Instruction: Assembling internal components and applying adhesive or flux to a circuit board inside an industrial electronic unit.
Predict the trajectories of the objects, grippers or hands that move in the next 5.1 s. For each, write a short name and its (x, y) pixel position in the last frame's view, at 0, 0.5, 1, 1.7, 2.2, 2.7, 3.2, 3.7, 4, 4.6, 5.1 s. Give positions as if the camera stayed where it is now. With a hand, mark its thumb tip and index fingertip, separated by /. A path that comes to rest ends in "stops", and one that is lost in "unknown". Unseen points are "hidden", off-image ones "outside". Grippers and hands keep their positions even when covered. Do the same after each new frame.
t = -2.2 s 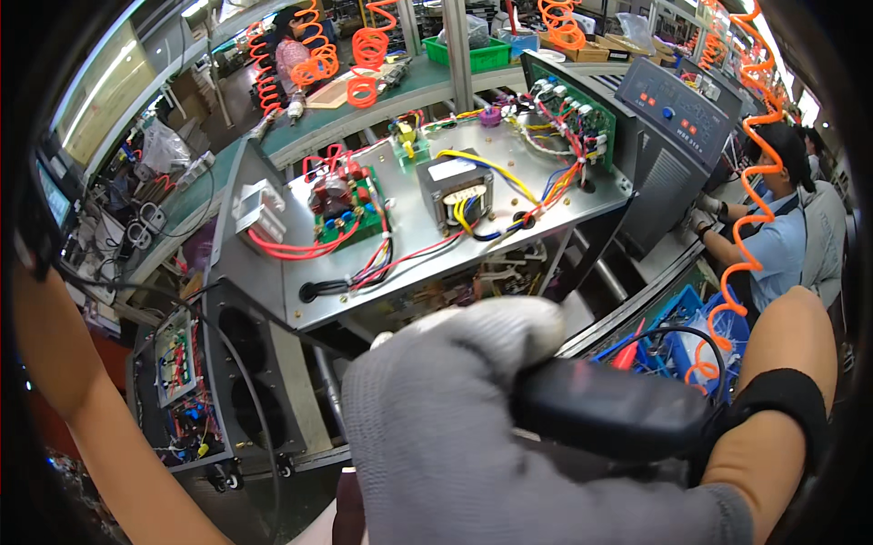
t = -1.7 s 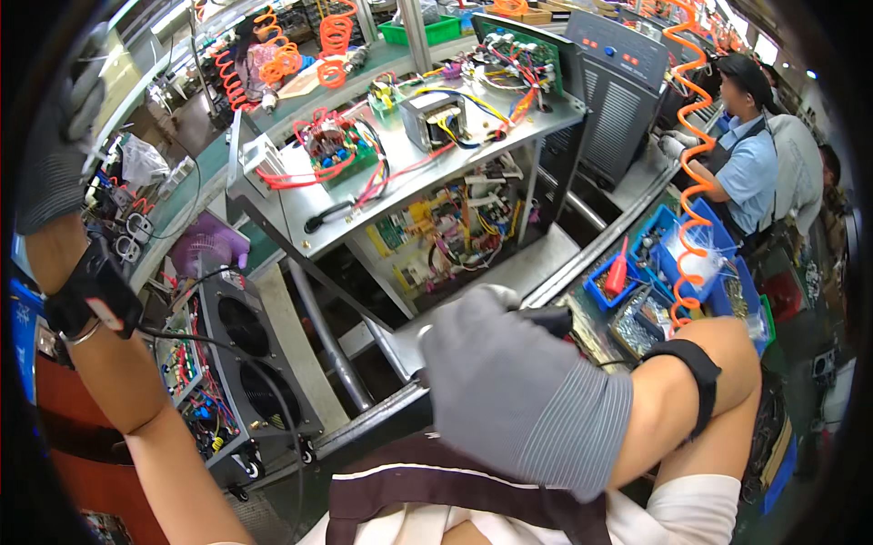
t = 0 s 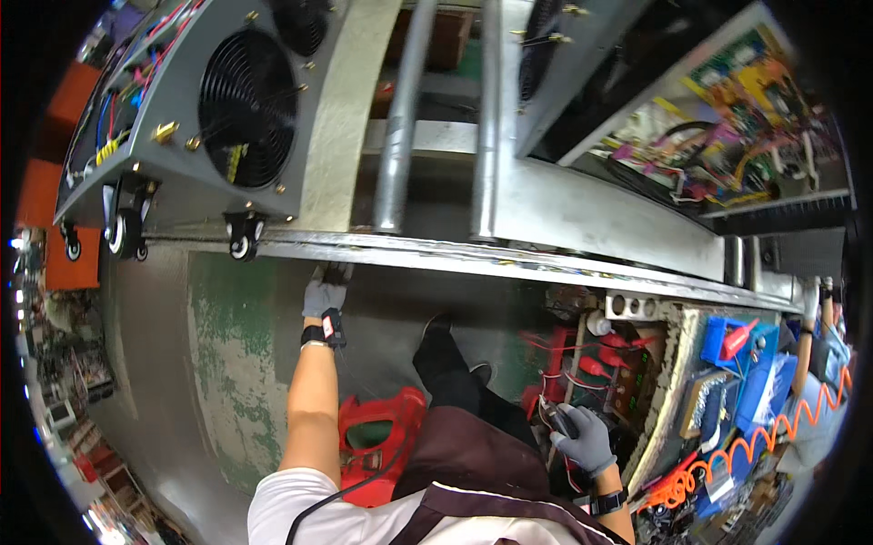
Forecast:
red glue squeeze bottle: (737, 341) (737, 341) (737, 341) (737, 341) (737, 341) (737, 341) (736, 347) (768, 372) (778, 375) (800, 358) (783, 345)
black-handled cutting pliers: (557, 417) (610, 435) hidden hidden hidden hidden hidden hidden hidden hidden hidden
left hand: (316, 267)/(327, 254) (433, 340)/(441, 348) (423, 243)/(433, 252) unknown
right hand: (553, 434)/(562, 406) (586, 451)/(591, 428) (641, 434)/(657, 433) (656, 391)/(659, 374) (679, 347)/(674, 339) (714, 368)/(715, 374) (726, 345)/(722, 349) (754, 392)/(744, 386) (768, 398)/(753, 389) (796, 363)/(784, 348) (778, 342)/(767, 338)

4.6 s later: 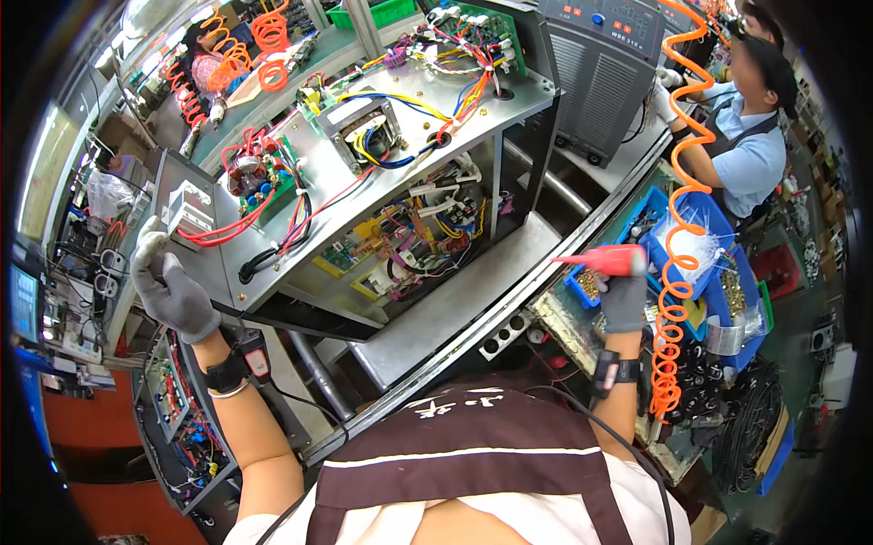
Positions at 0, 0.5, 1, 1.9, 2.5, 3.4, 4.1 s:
red glue squeeze bottle: (612, 260) (600, 259) (551, 235) hidden hidden (553, 256) (562, 283)
left hand: (167, 261)/(157, 236) (156, 262)/(147, 240) (142, 279)/(137, 250) (196, 240)/(183, 233) (229, 222)/(205, 214) (216, 252)/(199, 236) (223, 199)/(213, 187)
right hand: (631, 250)/(614, 251) (609, 250)/(603, 253) (547, 233)/(556, 236) (529, 212)/(539, 216) (501, 203)/(514, 204) (574, 248)/(570, 247) (583, 287)/(562, 283)

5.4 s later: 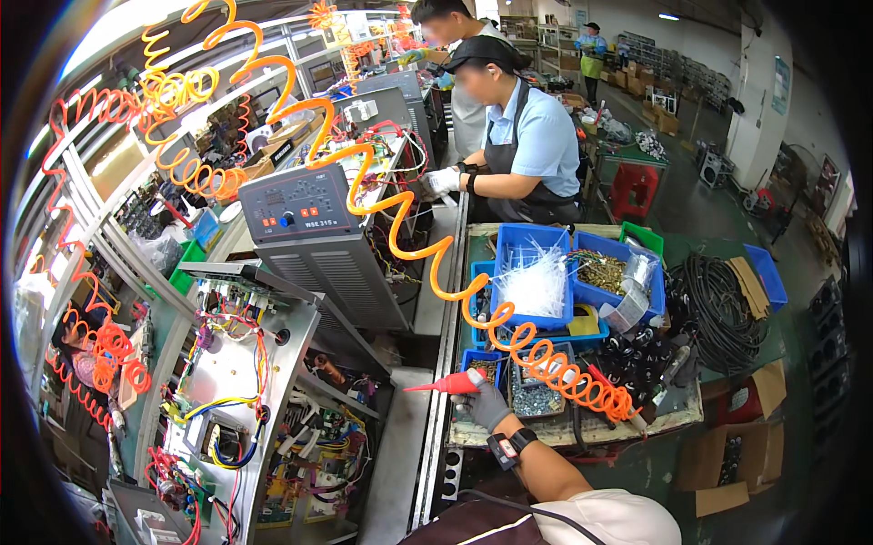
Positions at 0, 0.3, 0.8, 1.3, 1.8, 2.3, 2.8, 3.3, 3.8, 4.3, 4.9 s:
red glue squeeze bottle: (456, 384) (457, 382) (464, 376) (426, 382) (407, 383) (402, 388) (412, 384) (389, 394) (419, 382) (386, 391) (384, 398)
left hand: (169, 520)/(157, 513) (168, 522)/(157, 514) outside outside outside outside stops
right hand: (474, 370)/(459, 381) (475, 369)/(461, 379) (480, 360)/(468, 368) (424, 376)/(431, 375) (402, 382)/(419, 382) (392, 392)/(409, 386) (407, 384)/(423, 383) (383, 401)/(395, 384) (413, 384)/(430, 376) (379, 400)/(388, 378) (378, 408)/(385, 384)

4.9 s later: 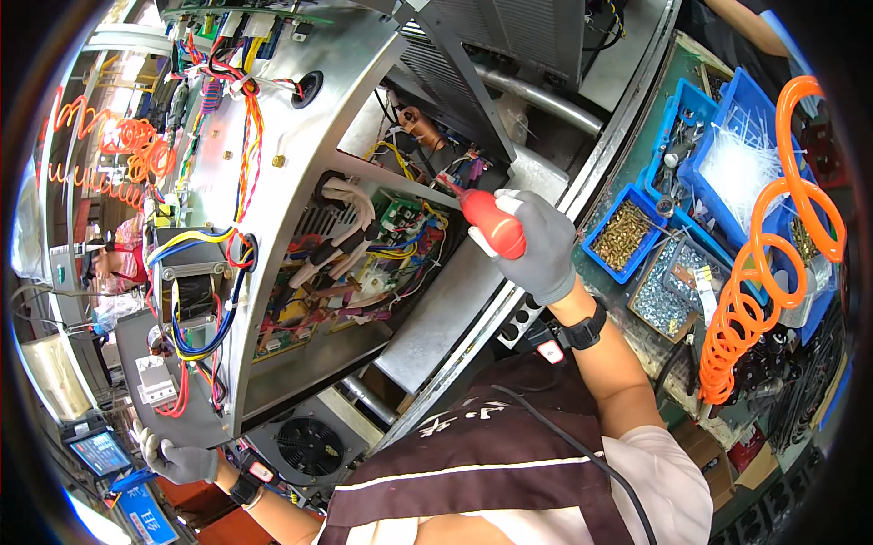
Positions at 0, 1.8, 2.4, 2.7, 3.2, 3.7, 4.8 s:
red glue squeeze bottle: (491, 221) (549, 212) (473, 172) (465, 164) (463, 158) (569, 223) (567, 247)
right hand: (474, 231)/(501, 201) (569, 206)/(561, 208) (461, 170)/(492, 157) (446, 162)/(480, 151) (448, 155)/(479, 144) (592, 222)/(581, 220) (591, 248)/(591, 237)

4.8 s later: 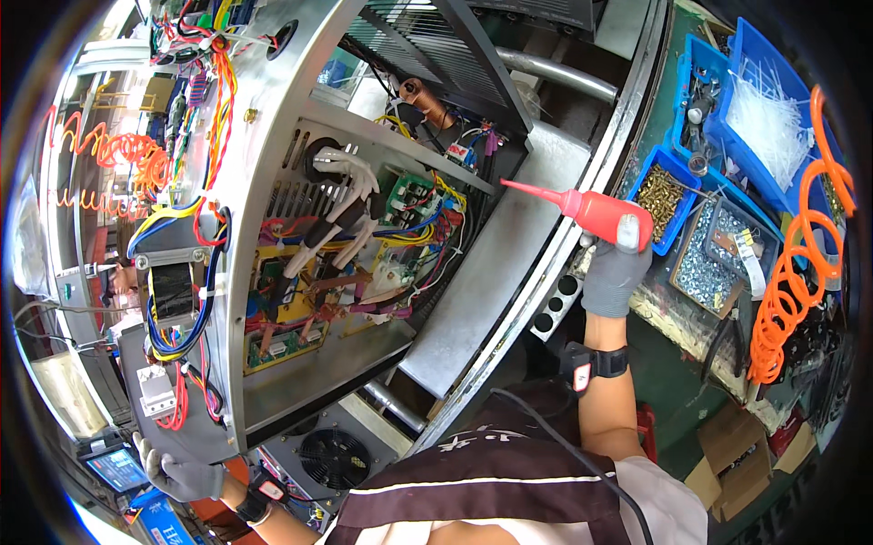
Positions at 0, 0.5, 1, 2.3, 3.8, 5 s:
red glue squeeze bottle: (600, 217) (481, 251) (461, 250) (577, 198) (488, 190) (477, 248)
left hand: (166, 458)/(154, 449) (170, 456)/(160, 448) (173, 453)/(161, 444) (425, 271)/(415, 234) (133, 446)/(117, 438) (134, 447)/(119, 437)
right hand: (627, 214)/(624, 204) (458, 273)/(508, 220) (440, 264)/(479, 223) (611, 183)/(583, 186) (469, 185)/(503, 164) (475, 251)/(490, 229)

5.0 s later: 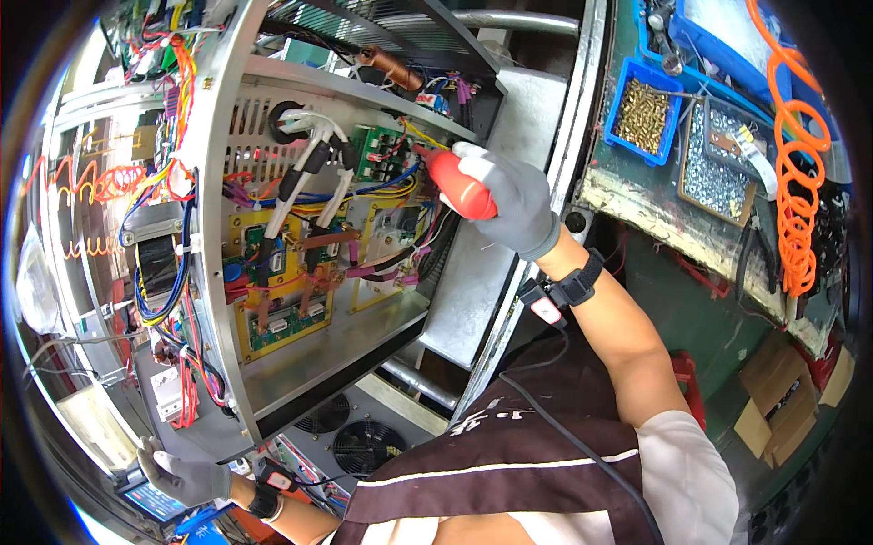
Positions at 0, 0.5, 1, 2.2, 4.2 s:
red glue squeeze bottle: (460, 184) (542, 174) (487, 180) (513, 183) (436, 293)
right hand: (461, 191)/(466, 159) (558, 162)/(559, 164) (470, 184)/(497, 160) (500, 187)/(530, 166) (436, 297)/(436, 282)

